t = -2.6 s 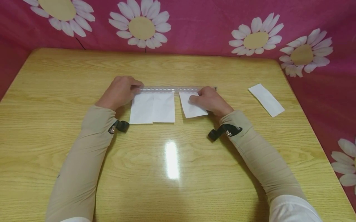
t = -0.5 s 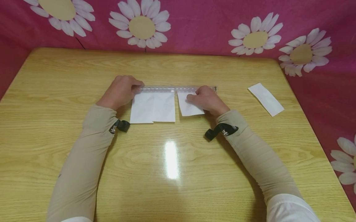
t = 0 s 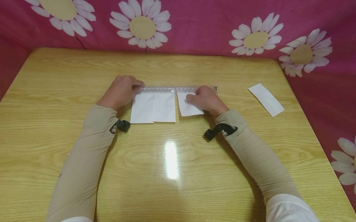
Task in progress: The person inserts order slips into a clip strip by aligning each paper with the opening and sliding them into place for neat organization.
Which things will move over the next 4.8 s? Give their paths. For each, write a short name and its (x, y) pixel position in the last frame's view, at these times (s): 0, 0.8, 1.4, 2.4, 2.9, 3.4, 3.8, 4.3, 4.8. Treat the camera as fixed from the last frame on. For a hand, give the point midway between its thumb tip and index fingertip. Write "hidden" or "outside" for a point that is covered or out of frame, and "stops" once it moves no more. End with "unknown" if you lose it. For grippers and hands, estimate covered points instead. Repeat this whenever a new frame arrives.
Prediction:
white paper order slip: (190, 102) (188, 103) (188, 103) (187, 103) (186, 106) stops
right hand: (194, 101) (194, 100) (193, 100) (192, 100) (196, 104) (209, 100) (223, 95) (237, 87) (249, 82)

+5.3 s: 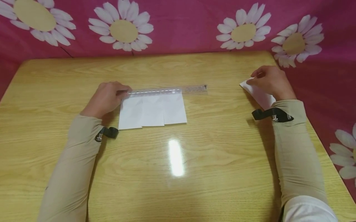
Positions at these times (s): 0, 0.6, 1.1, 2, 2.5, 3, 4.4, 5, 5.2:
white paper order slip: (259, 94) (259, 94) (259, 94) (256, 91) (255, 91) (252, 90) (238, 89) (234, 91) (233, 91)
right hand: (249, 80) (255, 87) (257, 90) (250, 88) (250, 87) (247, 83) (232, 80) (228, 82) (227, 82)

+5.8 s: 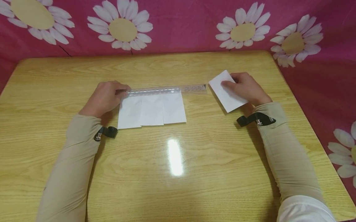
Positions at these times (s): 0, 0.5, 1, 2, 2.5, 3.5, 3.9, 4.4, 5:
white paper order slip: (228, 91) (226, 93) (225, 94) (224, 96) (223, 97) (218, 99) (217, 100) (214, 101) (212, 101)
right hand: (223, 82) (220, 86) (219, 87) (218, 89) (219, 89) (215, 96) (214, 99) (212, 99) (210, 100)

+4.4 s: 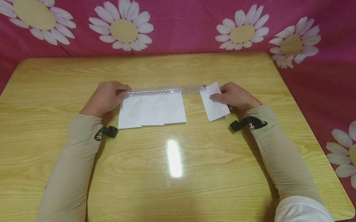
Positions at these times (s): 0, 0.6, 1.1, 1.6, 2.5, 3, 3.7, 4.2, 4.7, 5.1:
white paper order slip: (214, 102) (212, 102) (210, 103) (209, 103) (207, 101) (207, 101) (205, 101) stops
right hand: (212, 100) (210, 100) (208, 101) (207, 101) (208, 101) (207, 101) (206, 101) stops

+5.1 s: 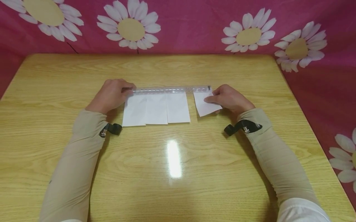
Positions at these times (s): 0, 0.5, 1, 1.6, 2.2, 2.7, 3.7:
white paper order slip: (207, 101) (207, 101) (206, 101) (203, 101) (202, 101) stops

